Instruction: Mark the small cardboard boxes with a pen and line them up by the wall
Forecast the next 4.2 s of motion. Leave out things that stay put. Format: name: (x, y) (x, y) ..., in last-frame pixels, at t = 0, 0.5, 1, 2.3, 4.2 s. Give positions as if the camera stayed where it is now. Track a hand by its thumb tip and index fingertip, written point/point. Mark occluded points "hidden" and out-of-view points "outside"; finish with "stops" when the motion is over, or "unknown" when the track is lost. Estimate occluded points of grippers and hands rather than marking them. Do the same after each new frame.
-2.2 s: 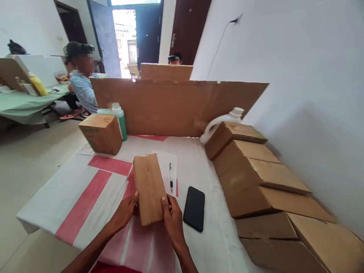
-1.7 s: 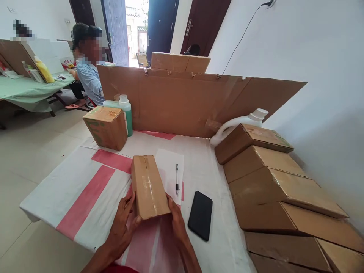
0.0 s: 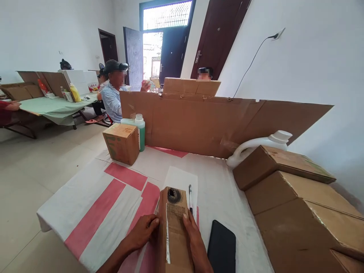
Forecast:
narrow cardboard box with white label: (173, 230) (176, 239) (163, 248) (168, 259) (170, 236)
black and clear pen: (191, 199) (191, 199) (191, 199) (201, 207) (215, 203)
left hand: (160, 218)/(159, 227) (173, 202)/(168, 188) (172, 223)/(168, 200) (176, 228)/(174, 205) (169, 232)/(169, 203)
right hand: (183, 215)/(179, 206) (181, 203)/(180, 197) (177, 210)/(175, 202) (184, 205)/(182, 207) unknown

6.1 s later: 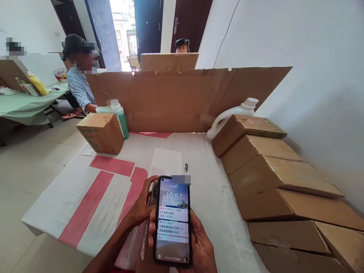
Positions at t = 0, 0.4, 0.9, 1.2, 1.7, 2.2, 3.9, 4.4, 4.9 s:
narrow cardboard box with white label: (148, 231) (152, 223) (153, 227) (152, 212) (152, 187) (151, 184) (95, 153) stops
taped cardboard box with torn corner: (301, 247) (301, 247) (301, 247) (301, 247) (301, 247) (301, 247) (301, 247) (222, 220) (173, 204)
black smartphone: (173, 221) (200, 211) (211, 215) stops
left hand: (161, 209)/(158, 181) (153, 200)/(150, 179) (137, 191)/(138, 180) unknown
right hand: (188, 207)/(160, 209) (213, 202)/(192, 199) (214, 211)/(219, 211) unknown

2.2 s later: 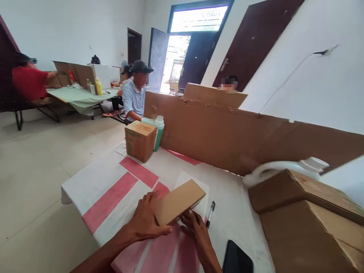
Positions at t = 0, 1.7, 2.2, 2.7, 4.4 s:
narrow cardboard box with white label: (179, 202) (141, 151) stops
taped cardboard box with torn corner: outside outside outside (202, 232) (179, 202)
left hand: (171, 231)/(164, 194) (166, 219)/(155, 192) unknown

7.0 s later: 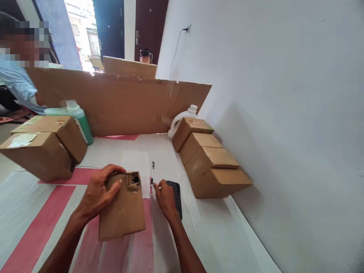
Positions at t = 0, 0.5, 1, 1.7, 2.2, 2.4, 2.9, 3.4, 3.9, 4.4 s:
taped cardboard box with torn corner: (122, 206) (122, 202) (126, 207) (125, 206) (124, 207) (123, 207) (122, 210) (117, 217) (111, 222) (111, 221)
black and clear pen: (152, 175) (177, 174) (159, 183) hidden (159, 179) (155, 182) stops
black smartphone: (176, 197) (176, 197) (176, 197) (176, 197) (176, 197) (172, 191) (167, 198) (153, 218) (140, 225) (143, 224)
left hand: (122, 178)/(125, 174) (123, 181)/(127, 173) (128, 185)/(133, 175) (126, 184)/(131, 175) (125, 183)/(127, 176) (124, 182)/(127, 176) (124, 184)/(127, 177) (127, 190)/(132, 182) (126, 197)/(131, 187) (127, 192)/(131, 184)
right hand: (154, 184)/(155, 187) (159, 174)/(158, 178) (141, 179)/(139, 182) (148, 187)/(148, 190) (151, 190)/(153, 191) (161, 195)/(167, 193) (162, 201)/(165, 200) (168, 202)/(123, 244) (155, 205)/(113, 251) (154, 208)/(120, 231)

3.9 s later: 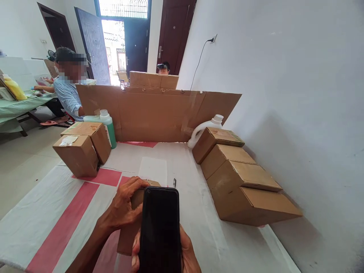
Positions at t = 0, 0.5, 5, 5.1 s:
taped cardboard box with torn corner: (132, 222) (132, 221) (61, 176) (61, 176)
small flat cardboard box with printed text: (259, 206) (259, 206) (152, 187) (142, 186)
black smartphone: (160, 231) (163, 232) (195, 217) (195, 217)
right hand: (176, 214)/(135, 250) (175, 217)/(141, 232) (168, 199)/(169, 189) (158, 195)/(160, 184)

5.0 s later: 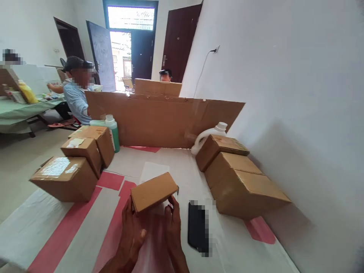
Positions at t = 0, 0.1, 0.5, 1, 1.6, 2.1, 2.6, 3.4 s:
small flat cardboard box with printed text: (154, 193) (144, 192) (140, 194) (130, 194) (141, 193) (150, 176) (151, 207) (150, 218)
right hand: (170, 207)/(171, 195) (160, 201)/(162, 190) (158, 199)/(157, 191) (154, 204)/(151, 197) (166, 193)/(158, 195) (170, 188)/(163, 183) (169, 190)/(164, 190) (171, 200)/(165, 200)

